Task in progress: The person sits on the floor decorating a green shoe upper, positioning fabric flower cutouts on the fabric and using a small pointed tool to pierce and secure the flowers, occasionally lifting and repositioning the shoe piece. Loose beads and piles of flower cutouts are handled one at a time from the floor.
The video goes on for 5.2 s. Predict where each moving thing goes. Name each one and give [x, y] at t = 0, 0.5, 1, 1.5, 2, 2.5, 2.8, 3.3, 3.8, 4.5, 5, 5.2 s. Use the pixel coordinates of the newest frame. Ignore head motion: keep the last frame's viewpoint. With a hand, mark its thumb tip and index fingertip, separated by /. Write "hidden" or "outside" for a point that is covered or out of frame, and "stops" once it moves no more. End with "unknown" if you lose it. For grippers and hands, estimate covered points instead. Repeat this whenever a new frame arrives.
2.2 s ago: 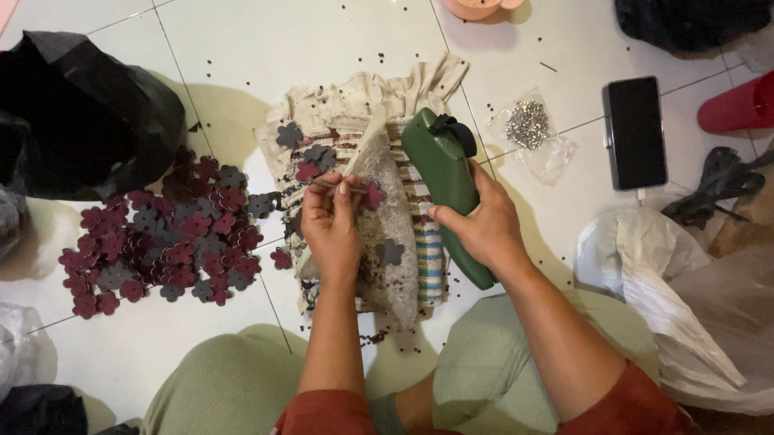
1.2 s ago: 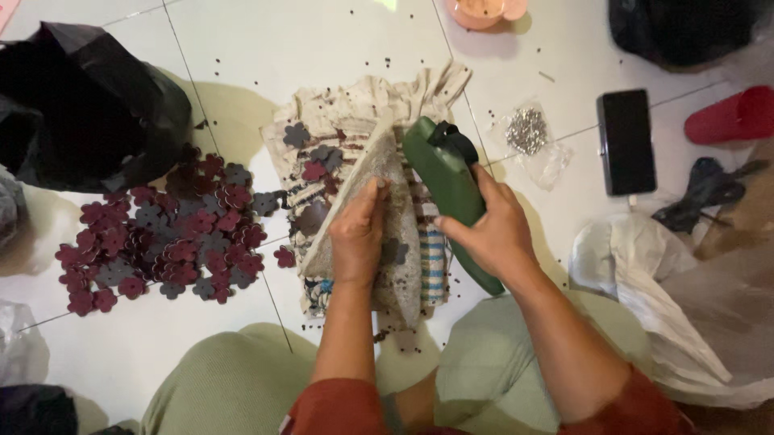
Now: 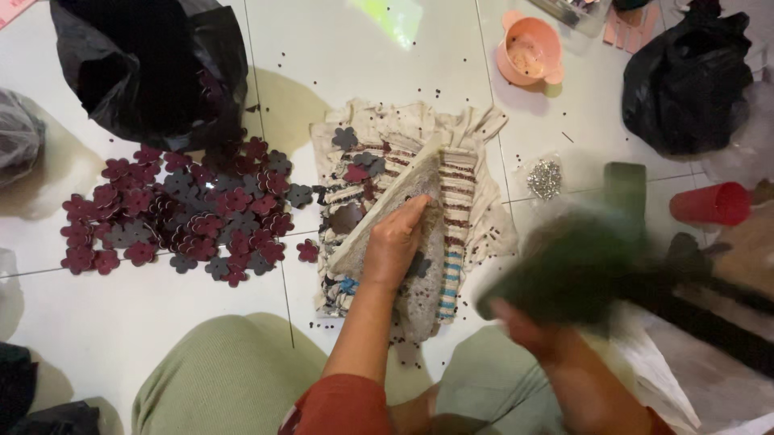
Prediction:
green shoe last: [568, 275] [590, 247] [464, 254] [479, 237] [494, 223] [486, 223] [485, 224] [478, 221] [476, 224] [475, 222] [501, 216] [697, 265]
small metal punch tool: hidden hidden hidden [410, 197] [303, 192] [418, 265] [414, 189] [405, 233] [392, 201] [396, 204] [423, 207] hidden
maroon and gray flower cutout: hidden hidden hidden [412, 206] [306, 196] stops
left hand: [417, 218]/[424, 197] [418, 216]/[423, 196] [412, 203]/[410, 185] [408, 208]/[401, 192] [335, 201]/[320, 193] [412, 273]/[408, 257] [413, 198]/[406, 192] [407, 236]/[403, 226] [396, 202]/[396, 192] [400, 204]/[401, 199] [421, 211]/[421, 203] [419, 215]/[421, 199]
right hand: [483, 288]/[538, 221] [487, 289]/[540, 213] [451, 281]/[489, 225] [466, 265]/[489, 225] [481, 243]/[504, 210] [474, 242]/[495, 211] [473, 241]/[494, 208] [468, 238]/[493, 203] [467, 241]/[491, 206] [464, 242]/[490, 206] [493, 250]/[525, 204] [551, 292]/[592, 228]

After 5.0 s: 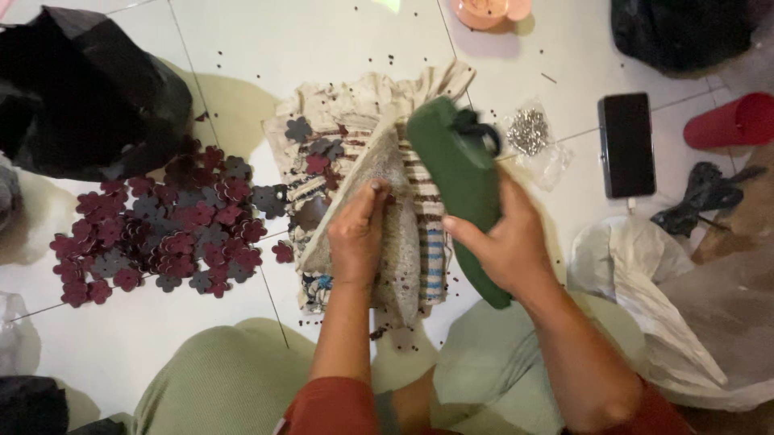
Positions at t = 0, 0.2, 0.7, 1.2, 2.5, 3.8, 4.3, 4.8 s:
green shoe last: [462, 187] [664, 219] [410, 225] [417, 214] [439, 233] [458, 199] [445, 194] [432, 202]
small metal punch tool: [383, 190] hidden hidden hidden hidden [297, 164] [359, 186] [343, 202]
maroon and gray flower cutout: [325, 150] [325, 150] [325, 150] [325, 150] [325, 150] hidden [364, 162] [367, 165]
maroon flower cutout: [317, 163] [317, 163] [317, 163] [317, 163] [317, 163] hidden hidden [354, 200]
left hand: [383, 194]/[381, 186] [384, 198]/[382, 181] [389, 210]/[388, 197] [385, 202]/[386, 185] [334, 188]/[336, 176] [308, 167]/[299, 166] [365, 188]/[354, 187] [356, 211]/[340, 204]
right hand: [456, 226]/[489, 168] [503, 270]/[548, 189] [404, 266]/[433, 187] [427, 265]/[456, 188] [435, 262]/[468, 202] [445, 223]/[473, 175] [436, 227]/[468, 171] [424, 228]/[454, 173]

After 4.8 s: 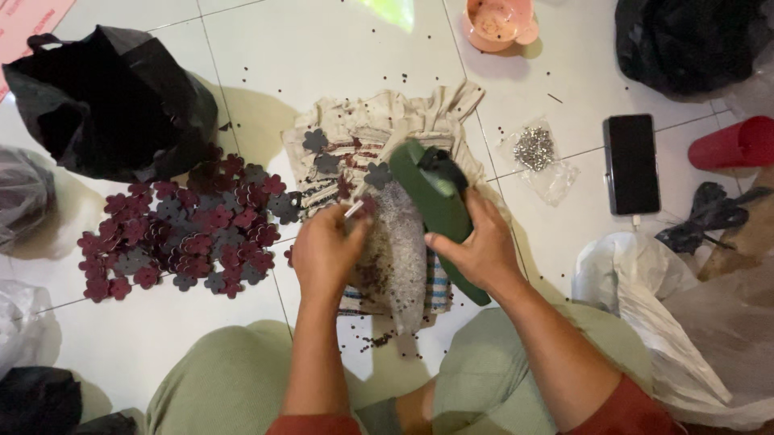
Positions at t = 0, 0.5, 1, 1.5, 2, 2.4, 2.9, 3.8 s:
green shoe last: [439, 211] [467, 189] [465, 190] [461, 194] [459, 194] [459, 196] [513, 169] [652, 236]
small metal punch tool: [354, 209] [370, 162] [358, 167] [366, 178] [368, 174] [387, 168] hidden hidden
maroon and gray flower cutout: [379, 175] [376, 162] [395, 181] [395, 181] [395, 181] [395, 181] hidden hidden
left hand: [366, 218]/[352, 211] [377, 172]/[367, 164] [357, 172]/[360, 164] [363, 176]/[365, 169] [375, 178]/[378, 172] [393, 176]/[394, 169] [391, 184]/[397, 167] [395, 186]/[398, 168]
right hand: [431, 236]/[461, 185] [452, 214]/[481, 175] [451, 214]/[480, 173] [449, 218]/[480, 173] [448, 219]/[477, 174] [448, 221]/[482, 173] [491, 233]/[529, 177] [472, 262]/[530, 182]

